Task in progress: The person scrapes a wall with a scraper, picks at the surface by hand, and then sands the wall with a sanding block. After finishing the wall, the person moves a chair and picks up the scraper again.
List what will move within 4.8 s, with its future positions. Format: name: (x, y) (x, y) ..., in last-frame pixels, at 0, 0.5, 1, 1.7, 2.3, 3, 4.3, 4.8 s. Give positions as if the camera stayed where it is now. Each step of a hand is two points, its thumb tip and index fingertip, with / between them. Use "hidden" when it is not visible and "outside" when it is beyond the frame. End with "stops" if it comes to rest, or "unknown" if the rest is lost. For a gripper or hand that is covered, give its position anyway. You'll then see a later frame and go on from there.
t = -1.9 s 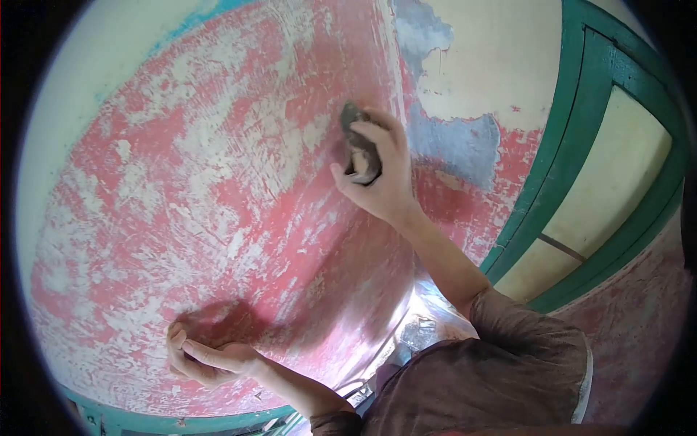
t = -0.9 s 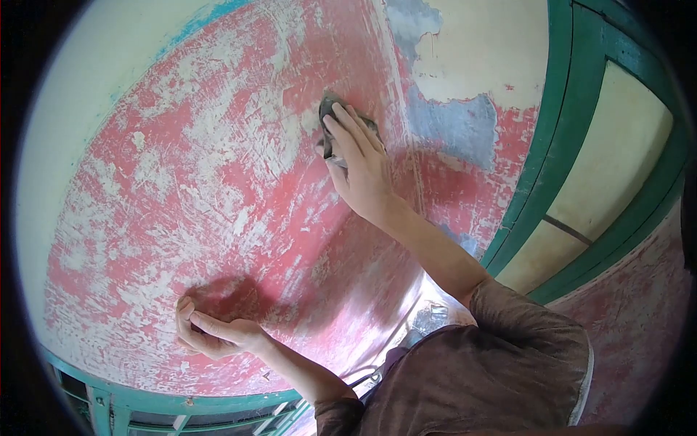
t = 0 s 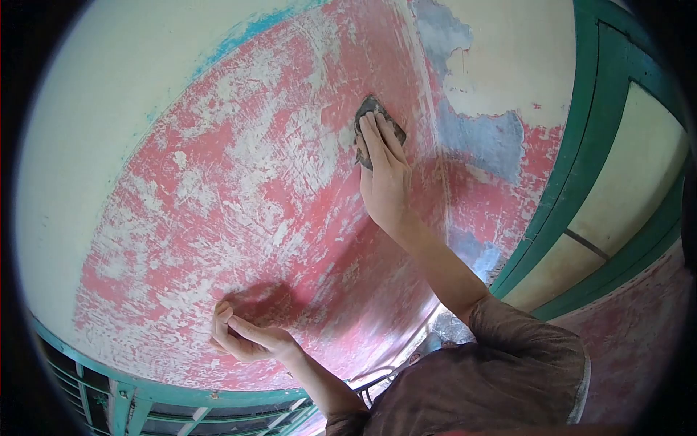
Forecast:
dark worn sandpaper sheet: (378, 131) (367, 147) (377, 124) (359, 146) (360, 141) (351, 171) (356, 153) (371, 131)
right hand: (363, 150)/(363, 119) (356, 161)/(344, 138) (366, 159)/(350, 132) (352, 167)/(340, 143) (352, 162)/(335, 142) (348, 180)/(328, 160) (346, 172)/(330, 154) (359, 165)/(335, 148)

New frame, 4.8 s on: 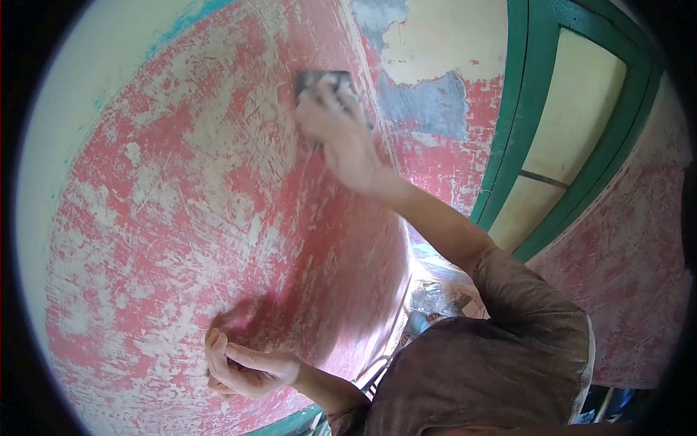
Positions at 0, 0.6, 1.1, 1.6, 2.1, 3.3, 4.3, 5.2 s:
dark worn sandpaper sheet: (327, 105) (317, 147) (301, 169) (290, 210) (310, 187) (501, 287) (521, 318) (534, 323)
left hand: (225, 347)/(215, 332) (224, 347)/(214, 333) (224, 346)/(216, 333) (223, 345)/(214, 330) (224, 345)/(215, 331) (416, 300)/(411, 290) (395, 334)/(392, 336) (383, 359)/(379, 359)
right hand: (319, 142)/(293, 128) (318, 158)/(300, 134) (280, 221)/(266, 208) (267, 244)/(256, 227) (287, 238)/(274, 223) (498, 274)/(499, 273) (533, 307)/(538, 307) (537, 309)/(539, 310)

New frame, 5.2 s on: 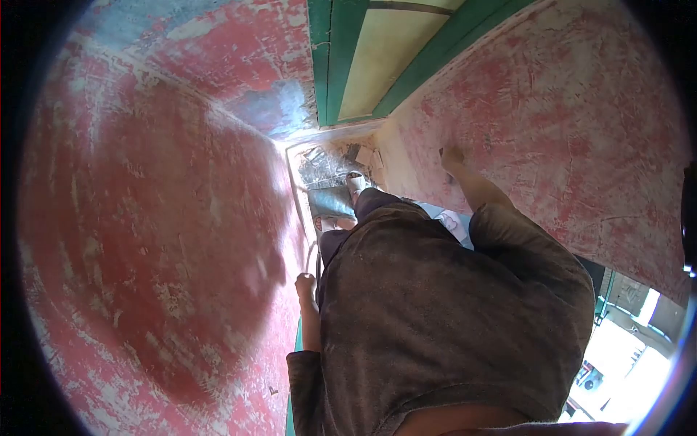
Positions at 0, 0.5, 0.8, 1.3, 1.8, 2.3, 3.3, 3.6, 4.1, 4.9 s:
dark worn sandpaper sheet: (445, 163) (423, 143) (401, 143) (363, 162) (344, 174) (342, 173) (406, 212) (397, 219) (391, 224) (386, 227)
black metal chair with green seat: (329, 207) (329, 207) (329, 207) (329, 207) (329, 207) (329, 207) (329, 207) (329, 207) (329, 207) (364, 266)
left hand: (311, 273)/(308, 273) (352, 313)/(338, 324) (355, 287)/(349, 295) (352, 289)/(346, 304) (339, 298)/(340, 305) (336, 301)/(341, 305) (335, 299)/(335, 301) (333, 296)/(337, 294) (341, 302)/(347, 300) (335, 302)/(344, 303)
right hand: (443, 149)/(445, 148) (428, 143)/(430, 138) (404, 143)/(403, 135) (360, 156)/(361, 146) (343, 168)/(343, 164) (342, 174)/(341, 172) (407, 212)/(406, 211) (400, 221)/(402, 217) (396, 226)/(392, 221) (390, 225)/(386, 219)

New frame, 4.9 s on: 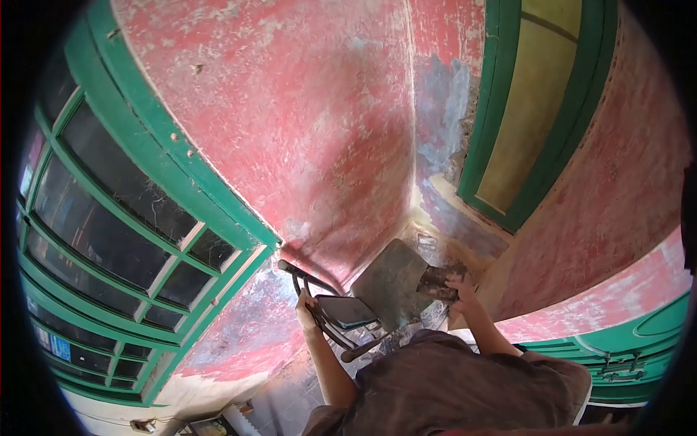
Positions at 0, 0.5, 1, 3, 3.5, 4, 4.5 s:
dark worn sandpaper sheet: (439, 283) (445, 272) (452, 294) (438, 313) (444, 315) (464, 312) (473, 301)
black metal chair with green seat: (372, 296) (370, 313) (352, 337) (339, 337) stops
left hand: (300, 289)/(304, 302) (294, 322)/(300, 334) (261, 363)/(273, 376) (337, 351)/(337, 345) (357, 370)/(359, 366) (372, 380)/(369, 378) (364, 333)/(363, 333)
right hand: (446, 283)/(446, 275) (449, 272)/(448, 262) (457, 296)/(458, 287) (444, 312)/(441, 304) (449, 310)/(451, 307) (467, 303)/(469, 302) (473, 296)/(474, 297)

